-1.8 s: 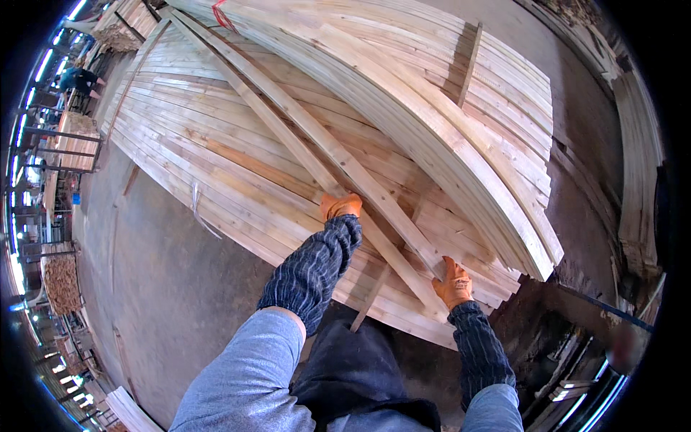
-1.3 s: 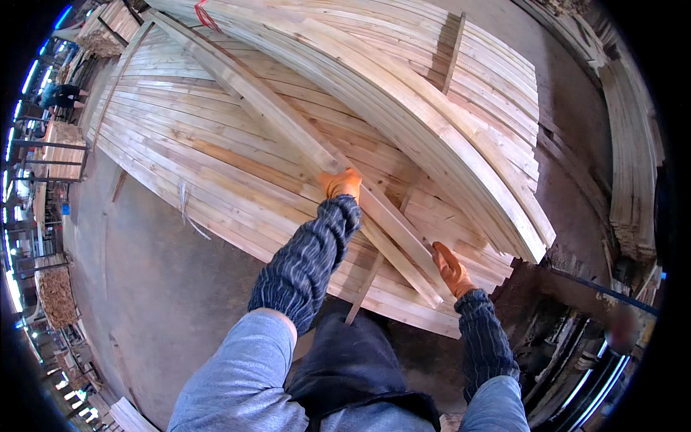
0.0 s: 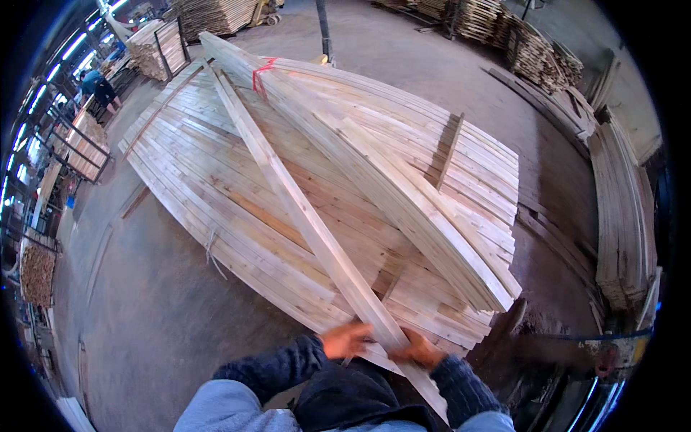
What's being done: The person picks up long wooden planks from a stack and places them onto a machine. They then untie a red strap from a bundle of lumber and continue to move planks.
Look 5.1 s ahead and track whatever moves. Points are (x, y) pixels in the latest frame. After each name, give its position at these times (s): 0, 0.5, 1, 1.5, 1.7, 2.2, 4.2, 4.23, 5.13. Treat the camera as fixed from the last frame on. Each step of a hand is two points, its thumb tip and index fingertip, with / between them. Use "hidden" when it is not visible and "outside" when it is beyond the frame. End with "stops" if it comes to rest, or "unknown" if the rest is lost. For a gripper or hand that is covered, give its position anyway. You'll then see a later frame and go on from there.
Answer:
bunch of long wooden planks: (306, 219) (361, 274) (454, 393) (450, 400) (456, 405) (461, 416) outside outside hidden
single long wooden plank: (316, 220) (316, 220) (316, 220) (316, 220) (316, 220) (316, 220) (316, 220) (316, 220) (227, 122)
left hand: (368, 334)/(377, 329) (335, 226)/(346, 230) (290, 251)/(318, 248) (353, 339)/(360, 333) (382, 364)/(388, 364) (324, 379)/(342, 362) (161, 338)/(152, 323) (162, 333)/(154, 318) (172, 241)/(174, 230)
right hand: (388, 357)/(391, 333) (466, 426)/(487, 402) outside/(512, 415) (490, 426)/(501, 405) (468, 422)/(476, 401) (499, 426)/(514, 410) (449, 419)/(461, 400) (456, 419)/(469, 405) (269, 194)/(290, 186)

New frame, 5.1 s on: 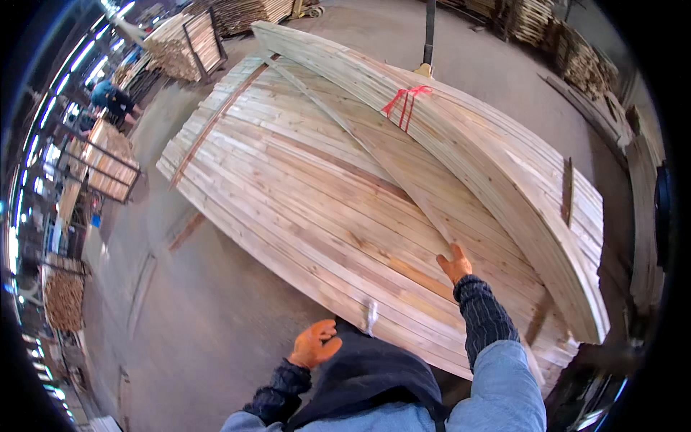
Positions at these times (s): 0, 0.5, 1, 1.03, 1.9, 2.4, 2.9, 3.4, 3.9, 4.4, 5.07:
single long wooden plank: (389, 167) (380, 174) (316, 175) (312, 181) (330, 213) stops
red plastic strap: (407, 98) (407, 98) (407, 98) (407, 98) (407, 98) (412, 100) (409, 103) (421, 93) (402, 97) (402, 102) (412, 102)
left hand: (338, 342)/(330, 323) (314, 263)/(310, 244) (336, 187)/(340, 189) (335, 195)/(339, 196) (349, 213)/(340, 203) (393, 110)/(387, 110) (385, 110)/(381, 105) (408, 110)/(404, 120) (272, 168)/(279, 148) (372, 107)/(370, 101) (384, 103)/(383, 106)
right hand: (439, 259)/(454, 245) (418, 242)/(432, 235) (420, 325)/(434, 309) (423, 328)/(436, 313) (467, 158)/(479, 126) (466, 158)/(475, 126) (465, 157)/(474, 126) (469, 158)/(479, 128) (463, 158)/(472, 127) (462, 157)/(470, 125) (466, 162)/(476, 130)

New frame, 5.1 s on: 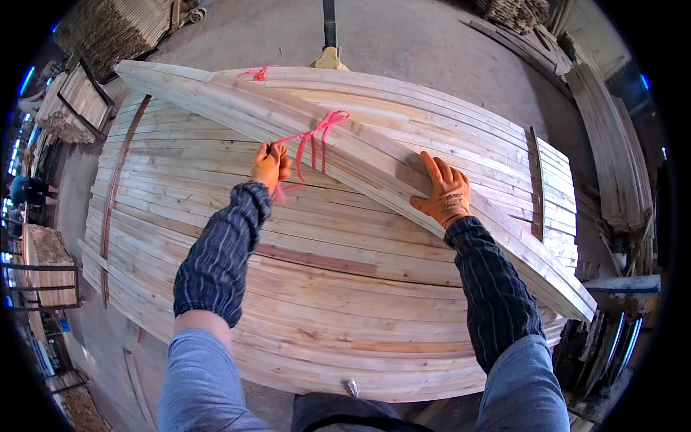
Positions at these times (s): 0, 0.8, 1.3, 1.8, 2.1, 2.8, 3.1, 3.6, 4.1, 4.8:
red plastic strap: (320, 130) (304, 169) (329, 135) (322, 127) (331, 127) (315, 152) (325, 119) (311, 129) (307, 136) (325, 148)
left hand: (279, 143)/(279, 150) (222, 317)/(214, 305) (353, 185)/(345, 181) (74, 224)/(78, 209) (271, 174)/(262, 161) (319, 119)/(314, 122) (321, 132)/(315, 123) (236, 129)/(225, 111) (308, 150)/(307, 143) (318, 176)/(321, 176)
right hand: (416, 201)/(424, 153) (415, 198)/(423, 150) (414, 199)/(421, 151) (411, 199)/(418, 152) (415, 201)/(423, 154) (423, 209)/(429, 158) (437, 212)/(446, 164) stops

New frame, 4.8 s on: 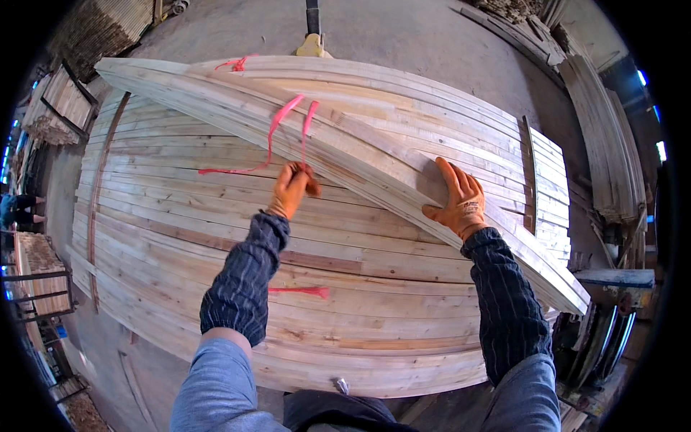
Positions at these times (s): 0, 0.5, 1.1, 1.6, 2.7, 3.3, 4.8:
red plastic strap: (304, 140) (256, 271) (225, 430) outside outside outside hidden
left hand: (298, 170)/(301, 170) (161, 400)/(161, 394) outside/(233, 426) outside/(420, 430) (508, 378)/(506, 367) (527, 384)/(523, 376) (494, 377)/(488, 370)
right hand: (427, 209)/(438, 159) (440, 214)/(450, 164) (492, 269)/(508, 234) outside/(411, 421) outside outside (579, 310)/(582, 296)

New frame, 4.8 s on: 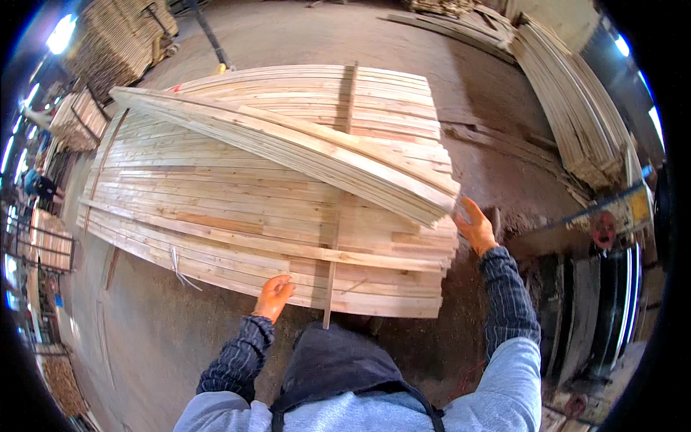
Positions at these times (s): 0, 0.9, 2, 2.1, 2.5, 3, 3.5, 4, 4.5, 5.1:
large bundle of lumber: (265, 138) (227, 133) (244, 178) (245, 175) (264, 173) (269, 181) stops
bunch of long wooden planks: hidden hidden hidden hidden (254, 195) (262, 199) (257, 199) (243, 192) (224, 194) (363, 262)
left hand: (292, 286)/(288, 276) (315, 153)/(313, 173) (286, 223)/(296, 228) (288, 226)/(291, 234) (287, 222)/(300, 199) (286, 225)/(300, 203) (286, 227)/(299, 206) (290, 222)/(300, 209) (231, 215)/(246, 189) (238, 205)/(242, 190)
right hand: (455, 217)/(463, 201) (354, 173)/(358, 166) (334, 247)/(334, 210) (332, 247)/(332, 210) (331, 250)/(335, 219) (355, 261)/(361, 226) (344, 259)/(353, 223) (314, 238)/(319, 218) (443, 319)/(449, 291) (459, 310)/(466, 273)

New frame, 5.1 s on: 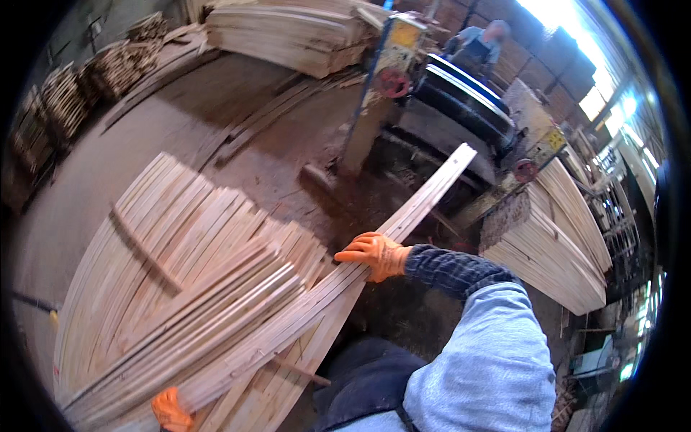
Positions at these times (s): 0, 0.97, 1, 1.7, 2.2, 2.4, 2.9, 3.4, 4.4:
bunch of long wooden planks: (275, 335) (380, 245) (384, 240) (370, 257) (372, 271) (380, 256) (395, 255) (428, 182) (450, 143)
left hand: (181, 401)/(168, 391) (377, 286)/(362, 262) (380, 284)/(365, 260) (334, 360)/(307, 341) (364, 332)/(342, 314) (331, 394)/(306, 386) (378, 342)/(354, 330) (391, 289)/(376, 270) (389, 260)/(376, 253)
right hand: (367, 276)/(336, 255) (388, 248)/(370, 240) (387, 247)/(371, 240) (404, 239)/(376, 227) (393, 257)/(364, 253) (409, 232)/(381, 225) (394, 295)/(365, 297) (391, 273)/(366, 268) (415, 236)/(398, 230)

